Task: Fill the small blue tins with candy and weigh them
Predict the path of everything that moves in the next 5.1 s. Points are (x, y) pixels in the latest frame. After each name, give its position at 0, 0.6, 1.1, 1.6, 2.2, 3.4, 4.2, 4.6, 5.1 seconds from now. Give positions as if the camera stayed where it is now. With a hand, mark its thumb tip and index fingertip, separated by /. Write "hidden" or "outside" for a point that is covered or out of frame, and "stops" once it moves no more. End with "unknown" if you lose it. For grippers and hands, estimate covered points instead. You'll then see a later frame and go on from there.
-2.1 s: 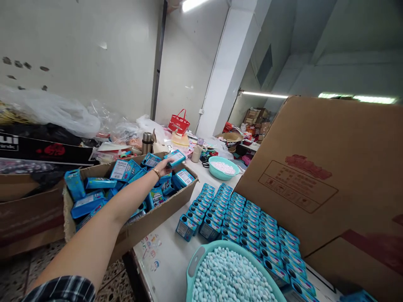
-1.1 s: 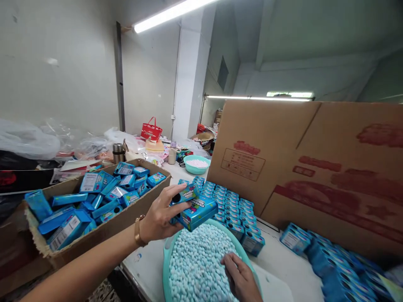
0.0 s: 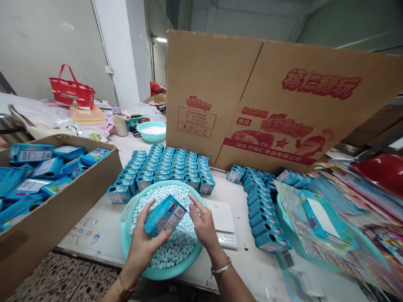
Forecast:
small blue candy tin: (159, 213) (178, 220) (141, 178) (154, 208) (165, 208) (155, 203) (163, 208) (161, 199) (157, 198)
small blue candy tin: (171, 219) (166, 225) (138, 192) (150, 215) (165, 216) (157, 214) (165, 216) (164, 209) (158, 209)
left hand: (168, 223)/(154, 199) (159, 222)/(183, 207) (149, 195)/(141, 177) (152, 220)/(157, 195) (165, 220)/(166, 200) (162, 215)/(155, 194) (161, 218)/(163, 201) (169, 210)/(160, 191) (165, 213)/(155, 194)

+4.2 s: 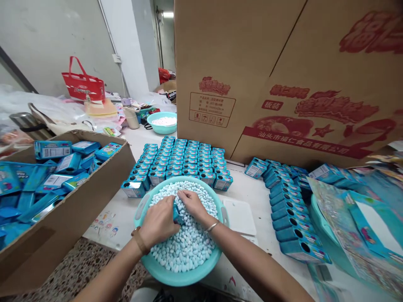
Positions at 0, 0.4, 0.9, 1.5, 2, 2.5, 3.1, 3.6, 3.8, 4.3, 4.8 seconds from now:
small blue candy tin: (176, 210) (173, 201) (170, 200) (169, 204) (170, 208) (153, 220) (175, 205) (175, 205) (175, 209) (168, 209) (165, 208)
small blue candy tin: (178, 219) (176, 212) (171, 213) (169, 217) (168, 223) (145, 238) (175, 218) (175, 220) (175, 224) (164, 226) (160, 227)
left hand: (174, 221)/(175, 202) (183, 214)/(172, 193) (178, 218)/(167, 196) (178, 221)/(168, 198) (175, 230)/(164, 202) (154, 245)/(145, 211) (180, 222)/(172, 197) (181, 223)/(170, 199) (181, 230)/(170, 202) (173, 239)/(162, 201) (167, 235)/(159, 197)
right hand: (178, 191)/(176, 200) (184, 179)/(181, 183) (179, 182)/(176, 186) (183, 181)/(181, 185) (191, 185)/(187, 187) (180, 222)/(177, 222) (196, 183)/(196, 182) (203, 179)/(202, 179) (197, 182)/(197, 184) (194, 184)/(193, 187) unknown

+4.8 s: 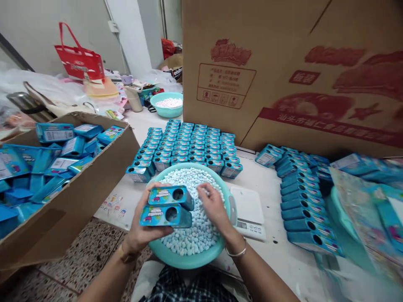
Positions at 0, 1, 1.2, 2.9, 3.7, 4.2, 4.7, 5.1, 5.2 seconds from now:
small blue candy tin: (169, 196) (266, 188) (270, 190) (258, 191) (258, 191) (262, 188) stops
small blue candy tin: (164, 216) (249, 196) (249, 200) hidden hidden (184, 194) stops
left hand: (171, 226)/(162, 185) (277, 207)/(271, 189) (276, 211)/(274, 191) unknown

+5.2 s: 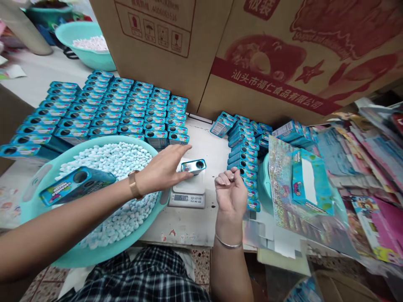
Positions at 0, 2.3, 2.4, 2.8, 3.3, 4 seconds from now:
small blue candy tin: (193, 167) hidden (219, 130) stops
small blue candy tin: (76, 185) (76, 185) (76, 185) (65, 192) (34, 163) (192, 171)
handful of pale blue candies: hidden hidden hidden hidden (108, 188) (122, 212)
right hand: (238, 168)/(236, 171) (237, 206)/(229, 206) (233, 203)/(224, 205) (120, 202)/(125, 187) (99, 191)/(105, 185) (108, 197)/(116, 201)

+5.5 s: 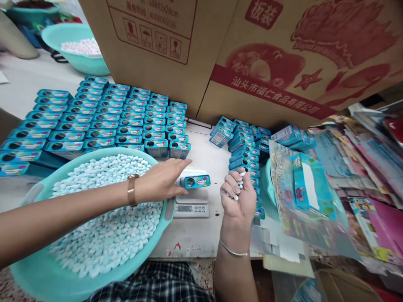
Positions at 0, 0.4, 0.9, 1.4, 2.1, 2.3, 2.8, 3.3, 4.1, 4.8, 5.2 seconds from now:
small blue candy tin: (195, 180) (200, 181) (197, 182) (199, 160) (198, 176) (200, 180) (199, 181) (199, 181) (199, 181) (203, 181) (204, 181)
handful of pale blue candies: (239, 185) (241, 190) (238, 182) (246, 182) (242, 195) (242, 196) (244, 206) (245, 210) (248, 197) (226, 174) (226, 174)
left hand: (187, 192)/(191, 163) (190, 179)/(209, 191) (196, 188)/(195, 175) (204, 162)/(193, 156) (203, 182)/(196, 172) (203, 190)/(198, 173) unknown
right hand: (247, 169)/(244, 171) (250, 175)/(247, 178) (249, 168)/(245, 170) (258, 168)/(253, 171) (253, 182)/(247, 184) (253, 184)/(247, 187) (254, 191)/(250, 195) (255, 195)/(251, 198) (256, 184)/(255, 187) (243, 160)/(233, 162) (239, 162)/(229, 164)

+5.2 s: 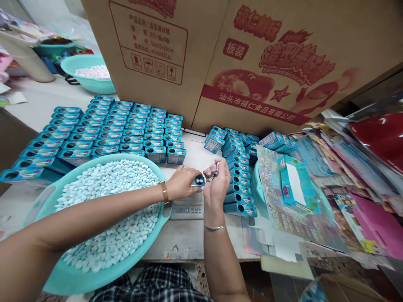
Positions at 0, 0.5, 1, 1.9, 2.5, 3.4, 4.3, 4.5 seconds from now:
handful of pale blue candies: (214, 171) (237, 177) (228, 171) (227, 175) (233, 179) (230, 182) (245, 200) (234, 221)
left hand: (201, 189)/(203, 178) (192, 184)/(191, 158) (185, 187)/(186, 167) (189, 181)/(187, 181) (199, 166)/(198, 165) (198, 188)/(200, 171) (202, 186)/(202, 166) (200, 184)/(201, 164)
right hand: (224, 160)/(217, 162) (241, 170)/(240, 172) (235, 163)/(230, 166) (234, 165)/(230, 168) (239, 171)/(236, 172) (238, 175)/(232, 177) (251, 192)/(247, 195) (237, 212)/(234, 213)

